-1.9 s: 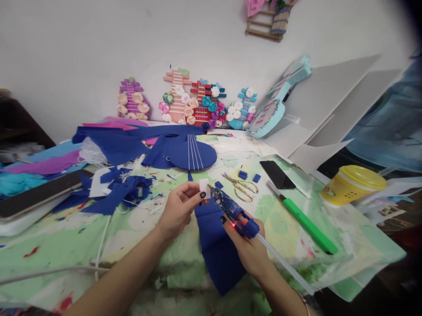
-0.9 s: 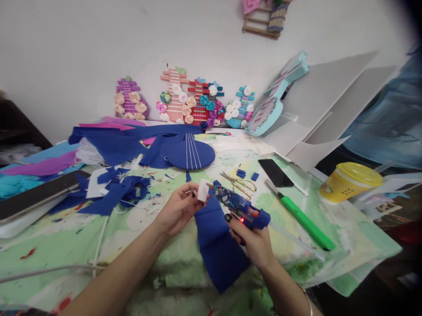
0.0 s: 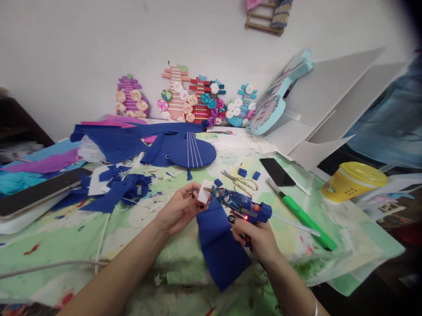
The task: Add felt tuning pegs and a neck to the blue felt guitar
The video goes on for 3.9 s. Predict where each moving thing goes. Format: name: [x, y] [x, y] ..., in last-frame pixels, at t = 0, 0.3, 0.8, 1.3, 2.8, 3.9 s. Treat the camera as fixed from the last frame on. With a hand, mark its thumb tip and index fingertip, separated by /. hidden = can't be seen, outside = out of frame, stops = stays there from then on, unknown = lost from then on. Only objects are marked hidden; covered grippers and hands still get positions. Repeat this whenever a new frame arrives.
blue hot glue gun: [243, 206] [242, 211] [243, 203] [242, 197] [241, 197] [241, 207]
small white foam block: [205, 191] [205, 191] [205, 193] [206, 194] [198, 192] [196, 192]
left hand: [201, 194]/[205, 191] [200, 192]/[204, 191] [202, 195]/[205, 194] [202, 199]/[205, 191] [196, 198]/[207, 185] [192, 201]/[202, 187]
right hand: [231, 220]/[242, 234] [229, 226]/[242, 241] [232, 217]/[244, 235] [232, 212]/[243, 226] [233, 215]/[231, 223] [233, 223]/[240, 237]

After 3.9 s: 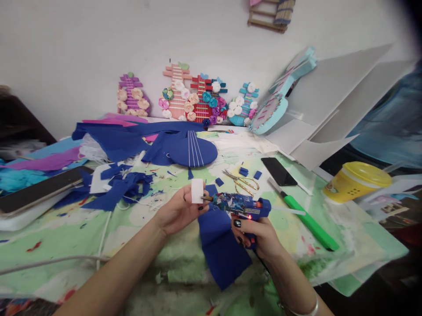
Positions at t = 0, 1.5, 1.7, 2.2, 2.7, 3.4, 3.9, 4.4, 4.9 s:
blue hot glue gun: [243, 206] [238, 195] [238, 196] [238, 208] [241, 210] [249, 213] [248, 215] [246, 219] [246, 221]
right hand: [234, 222]/[242, 236] [232, 211]/[237, 225] [231, 211]/[236, 226] [232, 224]/[240, 240] [233, 225]/[241, 240] [238, 228]/[245, 240] [234, 231]/[241, 242] [235, 232]/[239, 235] [234, 232]/[241, 239]

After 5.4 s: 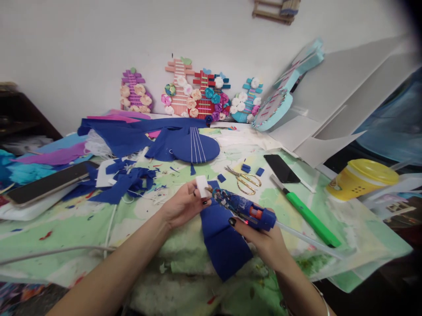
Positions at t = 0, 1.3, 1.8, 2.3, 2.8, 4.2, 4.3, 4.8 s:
blue hot glue gun: [245, 209] [322, 203] [324, 205] stops
small white foam block: [202, 186] [206, 189] [207, 207] [207, 217] [207, 215] [199, 191] [197, 190] [194, 196]
left hand: [203, 192]/[209, 184] [207, 196]/[212, 187] [202, 219]/[216, 200] [203, 228]/[225, 201] [201, 222]/[224, 201] [235, 270]/[245, 257] [228, 258]/[226, 230] [216, 253]/[206, 218]
right hand: [233, 222]/[240, 228] [335, 210]/[325, 204] [225, 200]/[211, 194] [213, 217]/[197, 214] [214, 215]/[200, 214] [201, 191]/[199, 192] [200, 192]/[197, 193] [199, 197]/[194, 196]

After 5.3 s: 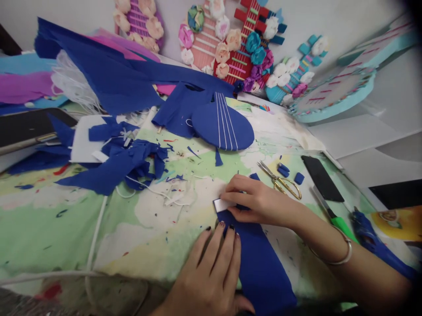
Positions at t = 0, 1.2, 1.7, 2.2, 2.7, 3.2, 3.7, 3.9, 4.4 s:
small white foam block: [222, 205] [220, 204] [228, 212] [238, 211] [242, 214] [273, 199] [290, 187] [288, 185] [281, 186]
blue felt strip: [257, 257] [257, 257] [260, 271] [259, 269] [261, 272] [267, 268] [269, 256] [267, 252] [263, 254]
left hand: [261, 314]/[239, 241] outside/[240, 243] [231, 224]/[221, 194] [234, 217]/[231, 205] [242, 219]/[239, 212] [282, 207]/[275, 204] [295, 188]/[281, 190] [293, 190]/[278, 189] [288, 190]/[277, 185]
right hand: [232, 207]/[222, 204] [229, 207]/[221, 206] [243, 221]/[228, 211] [246, 216]/[241, 195] [249, 217]/[246, 199] [279, 205]/[274, 199] [297, 192]/[286, 186] [294, 191]/[283, 185] [285, 192]/[280, 185]

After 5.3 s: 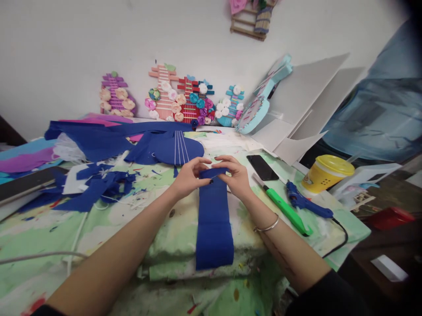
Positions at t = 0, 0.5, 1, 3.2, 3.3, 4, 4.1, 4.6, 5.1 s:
blue hot glue gun: [298, 199] [298, 199] [298, 199] [310, 178] [315, 163] [239, 183] [239, 185] [239, 189] [237, 193]
small white foam block: [212, 166] [211, 168] [205, 166] [201, 168] [198, 164] [203, 169] [204, 170] [208, 174] [206, 175]
blue felt strip: [214, 219] [202, 215] [203, 210] [226, 192] [223, 193] [216, 191] [214, 190] [216, 195] [212, 194]
left hand: [213, 181]/[212, 164] [211, 178]/[210, 160] [206, 166]/[203, 164] [202, 168]/[200, 166] [199, 166]/[198, 163] [204, 173]/[204, 165] [205, 173]/[205, 163] [209, 179]/[209, 171] [211, 179]/[209, 173]
right hand: [220, 174]/[214, 166] [212, 177]/[212, 175] [213, 191]/[207, 183] [307, 190]/[303, 183] [308, 177]/[298, 176] [231, 192]/[224, 203] [230, 194]/[224, 205] [228, 198]/[224, 206] [227, 201]/[225, 214]

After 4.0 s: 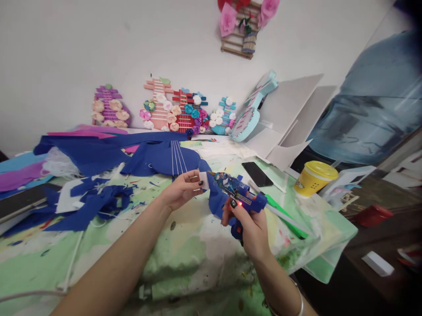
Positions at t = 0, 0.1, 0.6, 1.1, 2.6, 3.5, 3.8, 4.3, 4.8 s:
blue hot glue gun: [239, 192] [238, 194] [239, 198] [238, 201] [240, 202] [246, 204] [263, 202] [287, 196] [288, 197]
left hand: [204, 184]/[204, 175] [205, 183]/[204, 174] [210, 189]/[209, 182] [211, 190]/[209, 184] [208, 187]/[207, 180] [206, 184]/[204, 178] [205, 181]/[202, 176] [200, 176]/[198, 170] [197, 177]/[201, 172]
right hand: [232, 202]/[226, 212] [231, 204]/[225, 215] [229, 207]/[225, 215] [228, 210]/[227, 223] [232, 212]/[232, 226] [237, 214]/[240, 231] [255, 214]/[256, 216] [304, 205]/[290, 195] [262, 196]/[255, 177]

